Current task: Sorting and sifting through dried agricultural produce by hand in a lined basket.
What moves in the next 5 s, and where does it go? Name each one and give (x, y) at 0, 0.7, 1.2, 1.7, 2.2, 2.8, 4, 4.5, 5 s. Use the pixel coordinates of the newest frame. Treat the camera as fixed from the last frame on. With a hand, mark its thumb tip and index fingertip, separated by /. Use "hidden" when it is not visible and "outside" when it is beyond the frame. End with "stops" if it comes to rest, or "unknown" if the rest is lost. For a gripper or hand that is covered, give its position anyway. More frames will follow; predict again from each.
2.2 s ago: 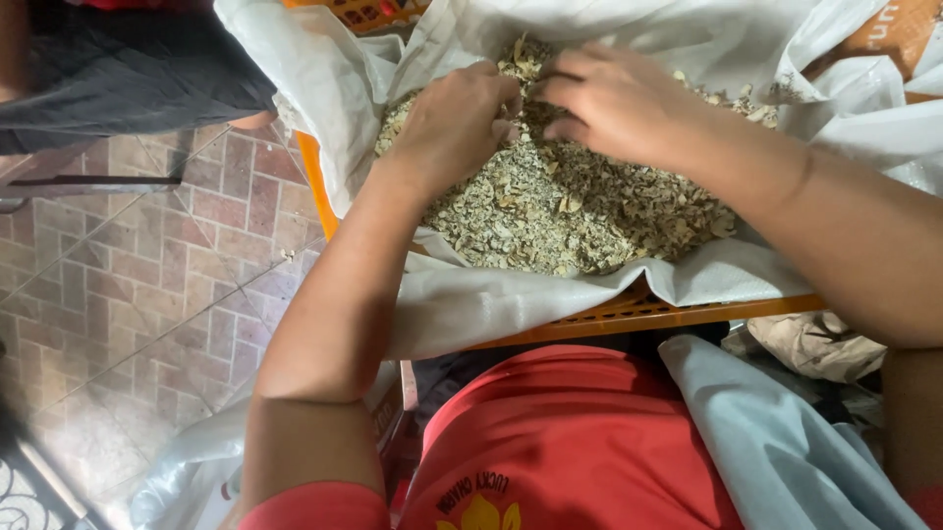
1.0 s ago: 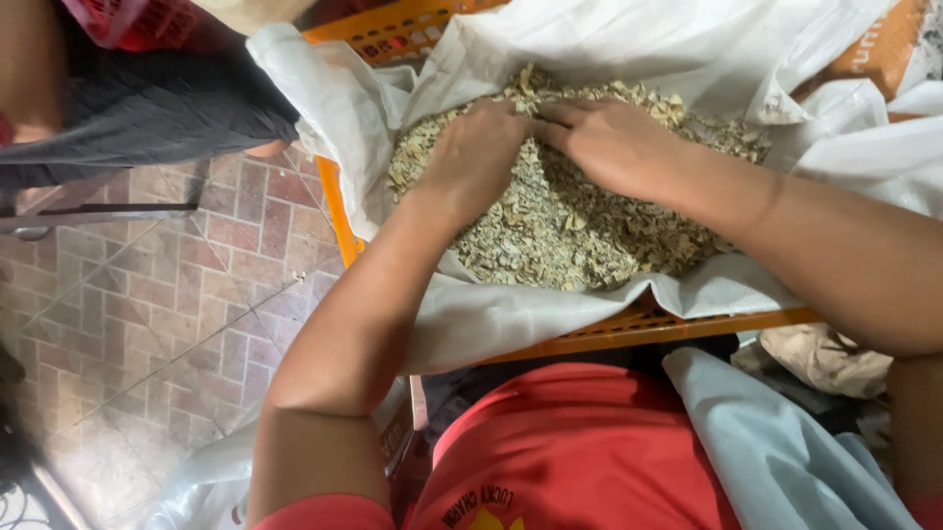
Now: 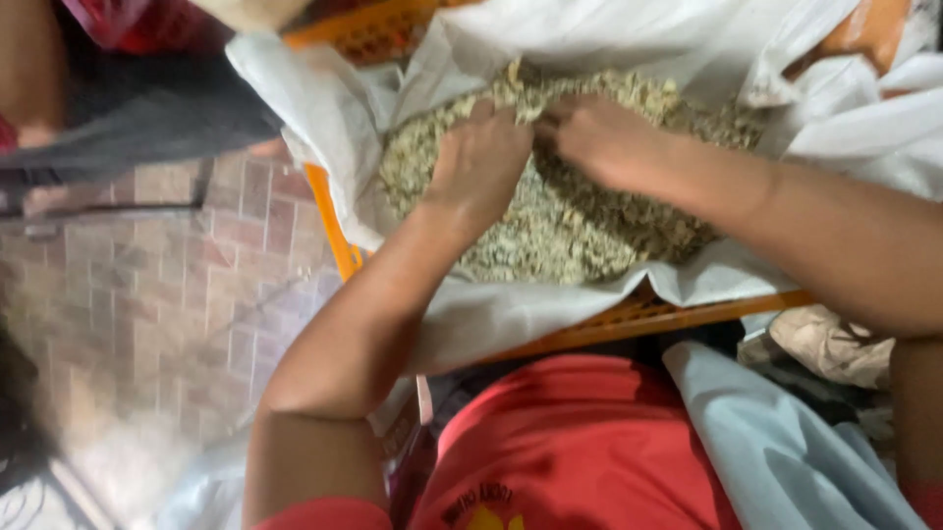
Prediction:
pile of dried produce flakes: (567, 199) (567, 191) (569, 202) (568, 190) (552, 204) (567, 192) (575, 162) (577, 154) (561, 190)
left hand: (485, 170)/(513, 149) (498, 180)/(514, 160) (485, 153)/(508, 154) (525, 155)/(507, 147) (490, 208)/(497, 151) (493, 154)/(503, 132) (468, 145)/(492, 143) (481, 141)/(495, 122) (437, 137)/(481, 118)
right hand: (578, 149)/(555, 138) (570, 135)/(562, 120) (558, 161)/(546, 152) (561, 127)/(572, 113) (558, 234)/(520, 150) (577, 128)/(556, 117) (532, 286)/(471, 283) (564, 265)/(486, 232) (576, 142)/(529, 153)

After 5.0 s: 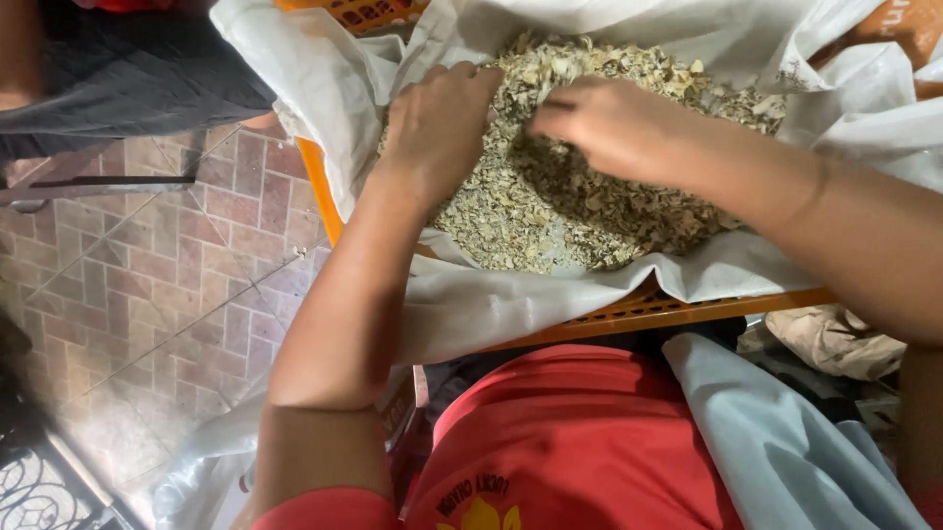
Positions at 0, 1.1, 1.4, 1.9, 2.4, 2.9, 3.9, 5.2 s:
pile of dried produce flakes: (567, 174) (551, 145) (567, 128) (567, 165) (561, 168) (561, 170) (565, 164) (572, 162)
left hand: (437, 114)/(485, 95) (574, 248)/(648, 234) (554, 192)/(597, 173) (537, 137)/(523, 97) (494, 148)/(520, 90) (521, 122)/(499, 107) (519, 111)/(529, 65) (527, 109)/(539, 70)
right hand: (584, 123)/(535, 134) (599, 83)/(573, 77) (629, 44)/(594, 29) (590, 119)/(593, 38) (617, 119)/(565, 90) (623, 105)/(572, 64) (629, 84)/(598, 65) (643, 76)/(592, 65)

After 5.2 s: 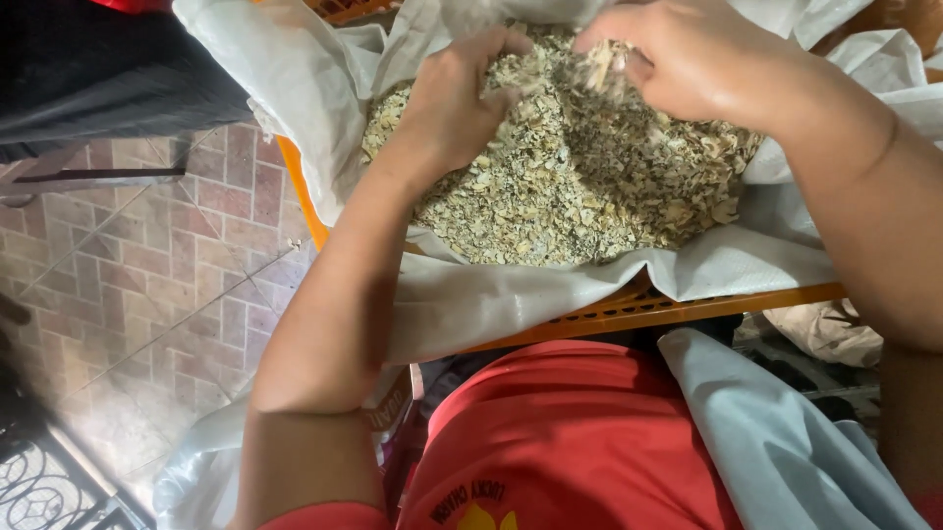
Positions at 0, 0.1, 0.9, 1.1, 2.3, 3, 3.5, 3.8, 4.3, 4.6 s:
left hand: (516, 99)/(527, 58) (482, 101)/(528, 53) (537, 92)/(523, 97) (543, 82)/(505, 104) (536, 106)/(525, 86) (530, 66)/(515, 67) (505, 30)/(518, 56) (503, 147)/(486, 87) (499, 120)/(521, 127) (516, 98)/(497, 90)
right hand: (636, 64)/(583, 52) (625, 47)/(584, 32) (610, 42)/(633, 74) (592, 55)/(649, 74) (575, 127)/(594, 103) (592, 37)/(567, 25) (572, 27)/(578, 47) (542, 87)/(547, 66) (582, 115)/(570, 104) (585, 70)/(586, 43)

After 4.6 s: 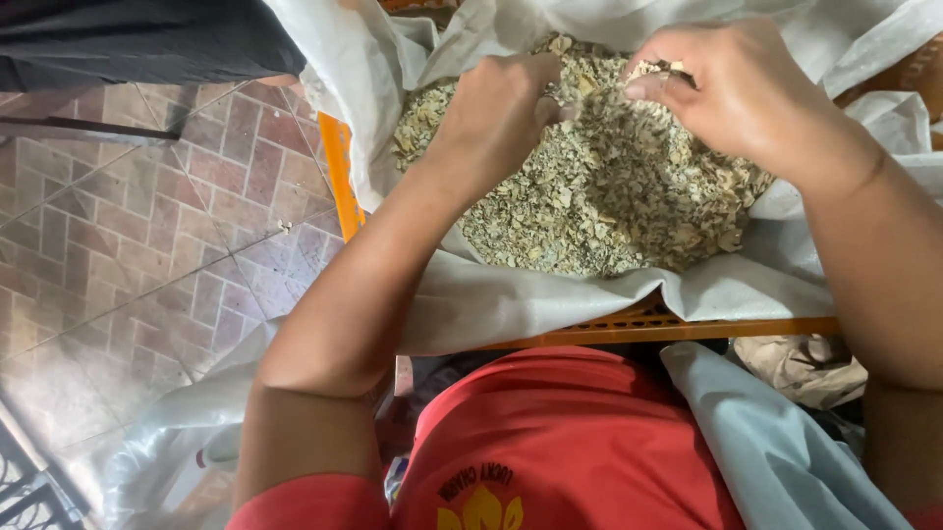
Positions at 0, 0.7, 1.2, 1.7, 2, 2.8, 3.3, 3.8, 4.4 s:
left hand: (556, 111)/(540, 102) (558, 93)/(541, 85) (555, 138)/(554, 109) (556, 138)/(557, 106) (555, 137)/(557, 103) (556, 137)/(559, 103) (556, 138)/(560, 103) (557, 138)/(559, 105) (473, 107)/(501, 105)
right hand: (628, 95)/(633, 70) (559, 128)/(558, 112) (567, 133)/(554, 100) (569, 134)/(558, 101) (569, 134)/(558, 101) (571, 136)/(557, 97) (569, 135)/(557, 98) (571, 134)/(556, 100) (575, 140)/(565, 126)

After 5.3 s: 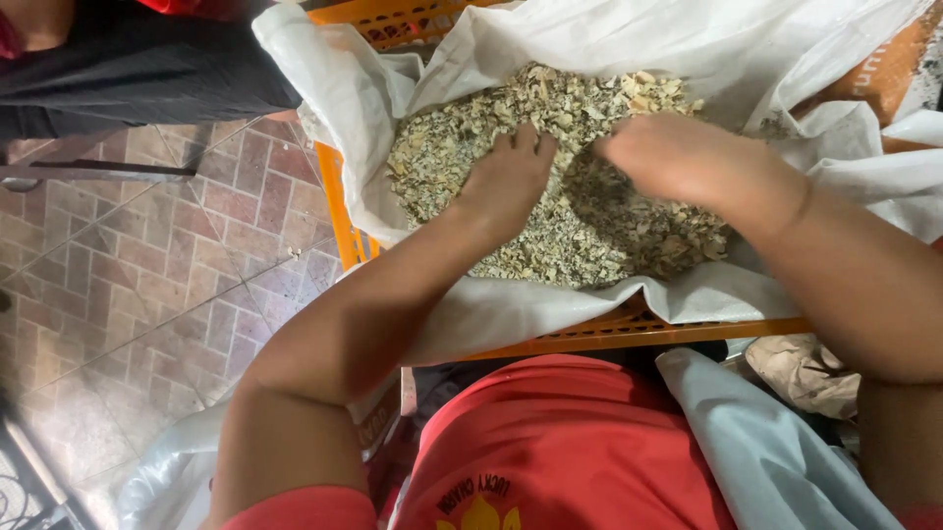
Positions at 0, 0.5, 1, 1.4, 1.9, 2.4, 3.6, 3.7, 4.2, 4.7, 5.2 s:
pile of dried produce flakes: (567, 188) (573, 186) (574, 185) (574, 183) (563, 186) (568, 188) (570, 193) (568, 195) (562, 207) (590, 155) (595, 165)
white woven sack liner: (626, 37) (626, 37) (626, 37) (626, 37) (626, 37) (626, 37) (626, 37) (598, 52) (589, 64) (588, 66) (577, 68)
left hand: (511, 188)/(538, 148) (539, 163)/(548, 153) (496, 157)/(542, 154) (497, 160)/(547, 153) (507, 196)/(543, 148) (518, 152)/(531, 149) (396, 98)/(416, 16) (417, 83)/(426, 62) (427, 68)/(425, 77) (459, 56)/(442, 49) (455, 55)/(439, 50)
right hand: (649, 172)/(618, 169) (620, 127)/(626, 130) (645, 137)/(600, 137) (606, 130)/(617, 146) (587, 174)/(573, 161) (608, 167)/(591, 164) (590, 156)/(544, 152) (579, 160)/(546, 152) (548, 173)/(491, 155) (421, 166)/(443, 176) (492, 216)/(463, 202)

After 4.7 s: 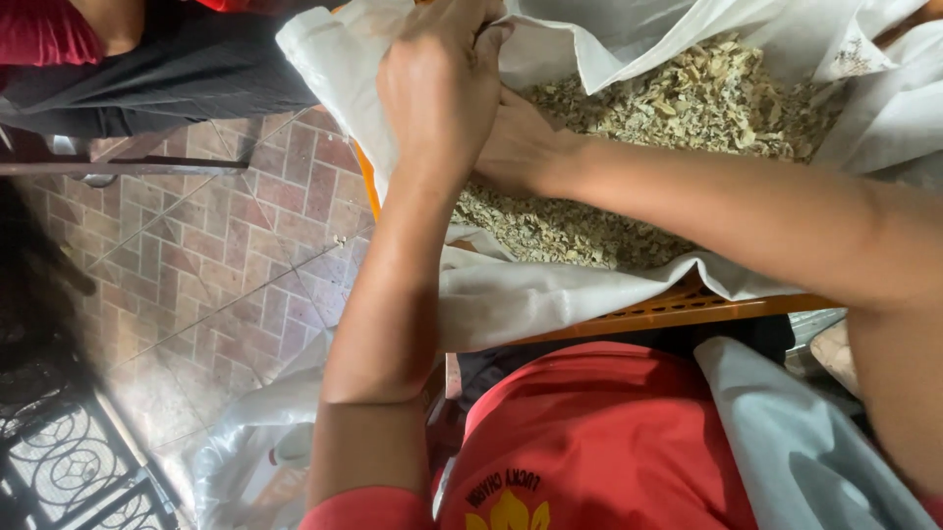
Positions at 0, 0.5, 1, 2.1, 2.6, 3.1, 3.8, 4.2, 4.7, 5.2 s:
pile of dried produce flakes: (641, 132) (647, 143) (656, 139) (608, 175) (627, 162) (620, 169) (614, 174) (618, 160) (614, 124) (614, 174)
white woven sack liner: (648, 32) (642, 31) (641, 30) (628, 22) (650, 3) stops
left hand: (503, 33)/(487, 27) (500, 32)/(483, 28) (508, 15)/(488, 23) (469, 18)/(461, 41) (568, 78)/(570, 16) (552, 110)/(580, 75) (549, 187)/(580, 114) (552, 166)/(537, 135) (567, 169)/(552, 115) (540, 138)/(557, 137)
right hand: (463, 150)/(485, 160) (535, 200)/(506, 186) (514, 212)/(499, 191) (613, 151)/(577, 144) (700, 174)/(561, 139) (670, 176)/(573, 141) (646, 188)/(600, 93) (603, 183)/(569, 172) (606, 192)/(595, 170) (651, 130)/(612, 137)

